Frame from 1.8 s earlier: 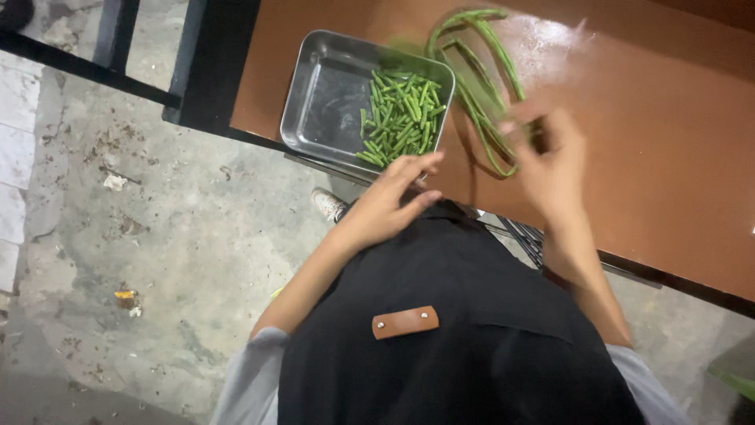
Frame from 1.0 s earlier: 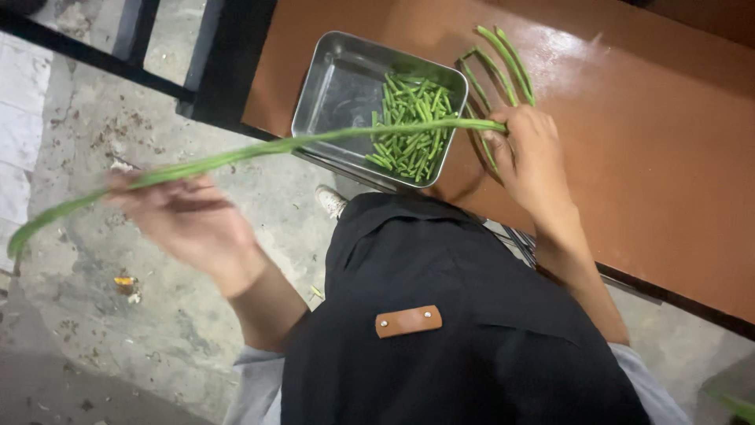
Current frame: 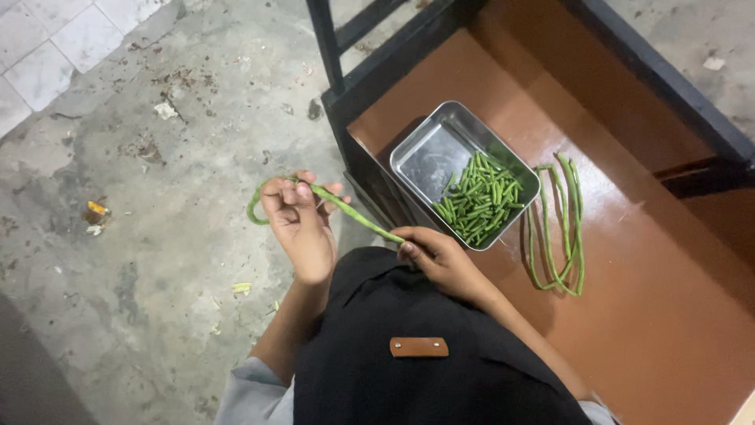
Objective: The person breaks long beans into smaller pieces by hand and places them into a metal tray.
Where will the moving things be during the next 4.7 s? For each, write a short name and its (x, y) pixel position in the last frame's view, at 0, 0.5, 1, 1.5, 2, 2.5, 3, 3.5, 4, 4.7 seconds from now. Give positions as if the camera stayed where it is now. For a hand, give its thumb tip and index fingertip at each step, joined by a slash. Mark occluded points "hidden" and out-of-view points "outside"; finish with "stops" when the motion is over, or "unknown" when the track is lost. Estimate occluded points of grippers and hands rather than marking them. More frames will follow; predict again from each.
long green beans held together: (321, 194) (310, 223) (287, 245) (223, 253) (243, 268) (262, 267) (213, 256) (267, 266) (252, 263) hidden
left hand: (304, 189)/(294, 185) (319, 213)/(340, 211) (299, 246)/(308, 248) (241, 251)/(252, 256) (229, 258)/(244, 266) (246, 265)/(277, 247) (242, 258)/(256, 268) (255, 255)/(267, 266) (270, 270)/(290, 261) (245, 253)/(254, 264)
right hand: (403, 248)/(392, 237) (366, 247)/(363, 235) (330, 282)/(329, 279) (297, 284)/(294, 279) (303, 278)/(286, 262) (290, 282)/(292, 281) (281, 296)/(282, 293) (307, 269)/(299, 280) (295, 278)/(294, 284) (285, 298)/(289, 301)

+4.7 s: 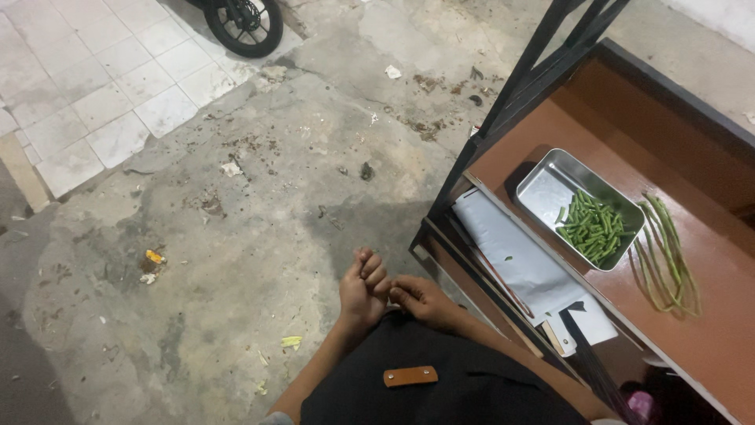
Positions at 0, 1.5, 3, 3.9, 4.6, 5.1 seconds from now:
long green beans held together: hidden (370, 258) (339, 230) (369, 247) (374, 253) (359, 243)
left hand: (352, 250)/(364, 259) (389, 259)/(404, 260) (379, 261)/(396, 259) (380, 263)/(390, 269) (372, 257)/(385, 262) (382, 264)/(392, 249)
right hand: (391, 294)/(390, 301) (401, 275)/(390, 269) (402, 279)/(395, 292) (393, 294)/(389, 294) (412, 273)/(402, 281) (399, 282)/(393, 289)

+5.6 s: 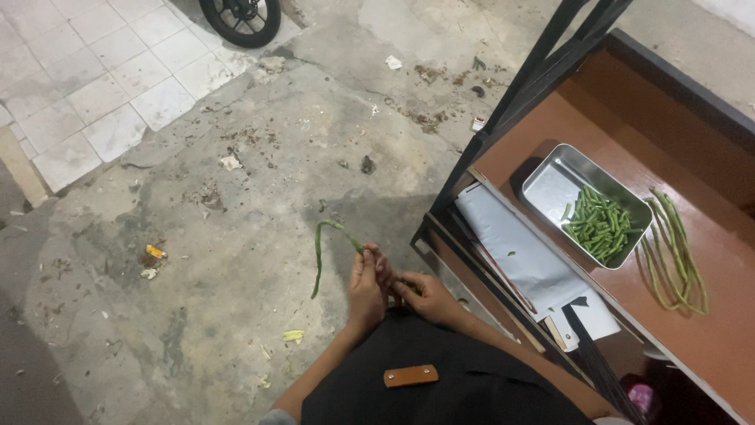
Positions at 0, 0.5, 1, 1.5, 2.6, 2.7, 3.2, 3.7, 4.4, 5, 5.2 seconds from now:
long green beans held together: (336, 227) (357, 224) (390, 226) (357, 227) (392, 223) (395, 219) (468, 225) (524, 220) (555, 223) (538, 210) (542, 210)
left hand: (368, 252)/(378, 248) (373, 255)/(384, 254) (393, 264)/(401, 270) (370, 254)/(380, 254) (406, 233)/(415, 230) (411, 229)/(420, 228) (479, 239)/(490, 240) (542, 239)/(552, 243) (589, 249)/(593, 250) (570, 235)/(581, 243) (566, 236)/(573, 248)
right hand: (396, 288)/(388, 285) (397, 296)/(390, 294) (412, 311)/(395, 305) (403, 290)/(394, 292) (442, 256)/(438, 264) (451, 256)/(445, 261) (589, 257)/(575, 250) (641, 268)/(617, 252) (611, 273)/(597, 265) (562, 285)/(552, 280) (560, 287)/(550, 282)

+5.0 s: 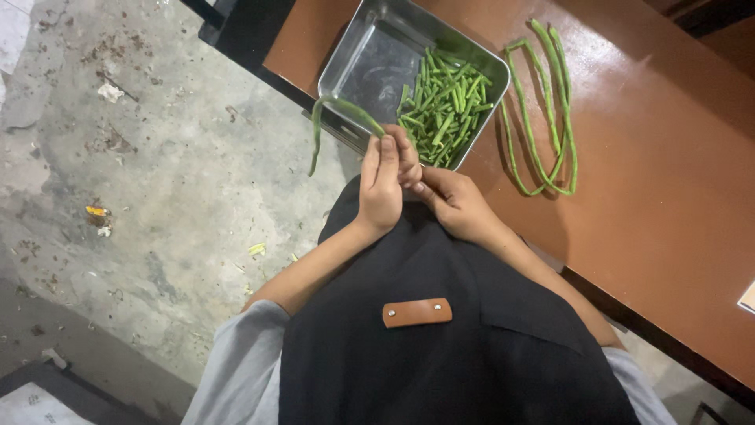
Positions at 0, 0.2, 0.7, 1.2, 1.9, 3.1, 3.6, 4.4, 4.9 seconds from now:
long green beans held together: (352, 111) (356, 107) (360, 101) (390, 107) (366, 104) (393, 114) (396, 115) (397, 132) (390, 132)
left hand: (387, 139)/(404, 141) (387, 139)/(402, 148) (387, 132)/(403, 145) (436, 145)/(454, 144) (389, 121)/(396, 130) (418, 141)/(429, 157) (415, 140)/(423, 162) (421, 141)/(441, 126) (435, 162)/(439, 161)
right hand: (416, 187)/(410, 181) (411, 194)/(404, 187) (411, 202)/(411, 210) (440, 171)/(426, 156) (439, 172)/(427, 173) (431, 173)/(423, 160) (437, 181)/(432, 169) (443, 167)/(431, 152) (439, 181)/(435, 176)

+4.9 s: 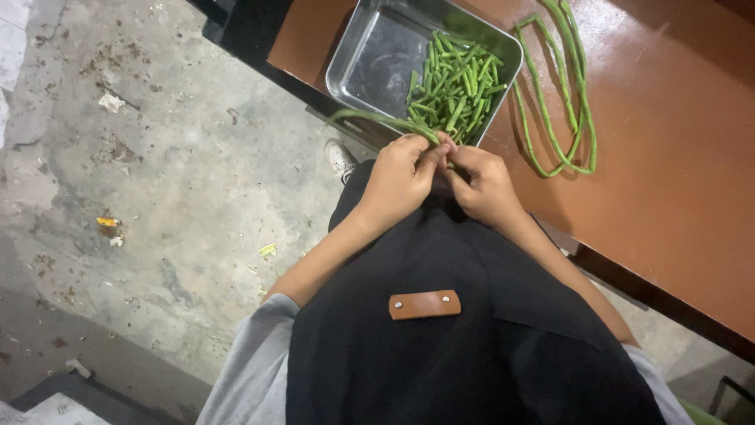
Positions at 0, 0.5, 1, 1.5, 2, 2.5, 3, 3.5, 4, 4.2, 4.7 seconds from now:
long green beans held together: (395, 122) (415, 128) (390, 87) (365, 96) (364, 95) (393, 81) (396, 43) (448, 20) (473, 40) (432, 34) (417, 57)
left hand: (443, 149)/(447, 148) (445, 148)/(465, 126) (421, 134)/(440, 121) (404, 125)/(403, 122) (389, 117)/(407, 121) (437, 138)/(440, 108) (431, 92)/(441, 102) (450, 67)/(464, 83) (470, 101)/(488, 110) (462, 103)/(477, 120) (433, 84)/(444, 102)
right hand: (448, 168)/(443, 163) (460, 142)/(448, 140) (446, 161)/(432, 147) (435, 158)/(428, 151) (463, 136)/(449, 136) (445, 158)/(435, 153) (467, 150)/(456, 147) (497, 132)/(485, 137) (468, 134)/(457, 133) (457, 132)/(448, 136) (448, 123)/(438, 122)

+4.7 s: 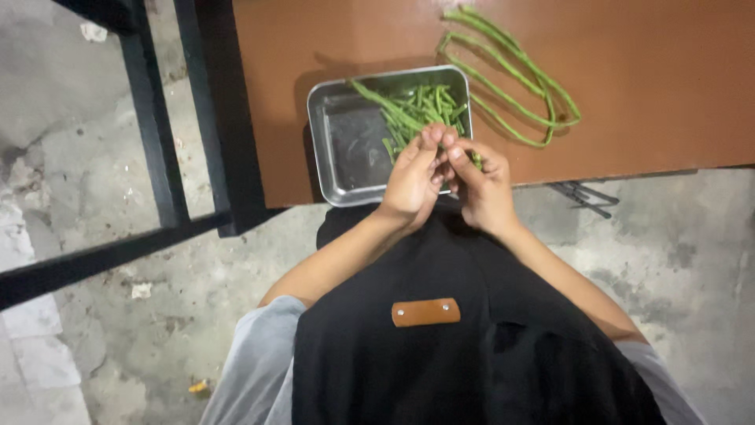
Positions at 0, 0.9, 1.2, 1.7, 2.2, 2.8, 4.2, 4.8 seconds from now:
long green beans held together: (395, 111) (329, 89) (343, 95) (315, 126) (289, 120) (338, 94) (305, 137) (371, 125)
left hand: (425, 128)/(443, 138) (354, 123)/(375, 109) (361, 141)/(385, 139) (368, 155)/(375, 146) (343, 139)/(353, 136) (359, 150)/(380, 130) (346, 140)/(355, 137) (365, 175)/(359, 119)
right hand: (454, 150)/(444, 153) (395, 154)/(389, 150) (385, 163)/(376, 152) (384, 158)/(374, 156) (396, 153)/(389, 156) (368, 152)/(361, 154) (368, 151)/(362, 155) (383, 153)/(373, 152)

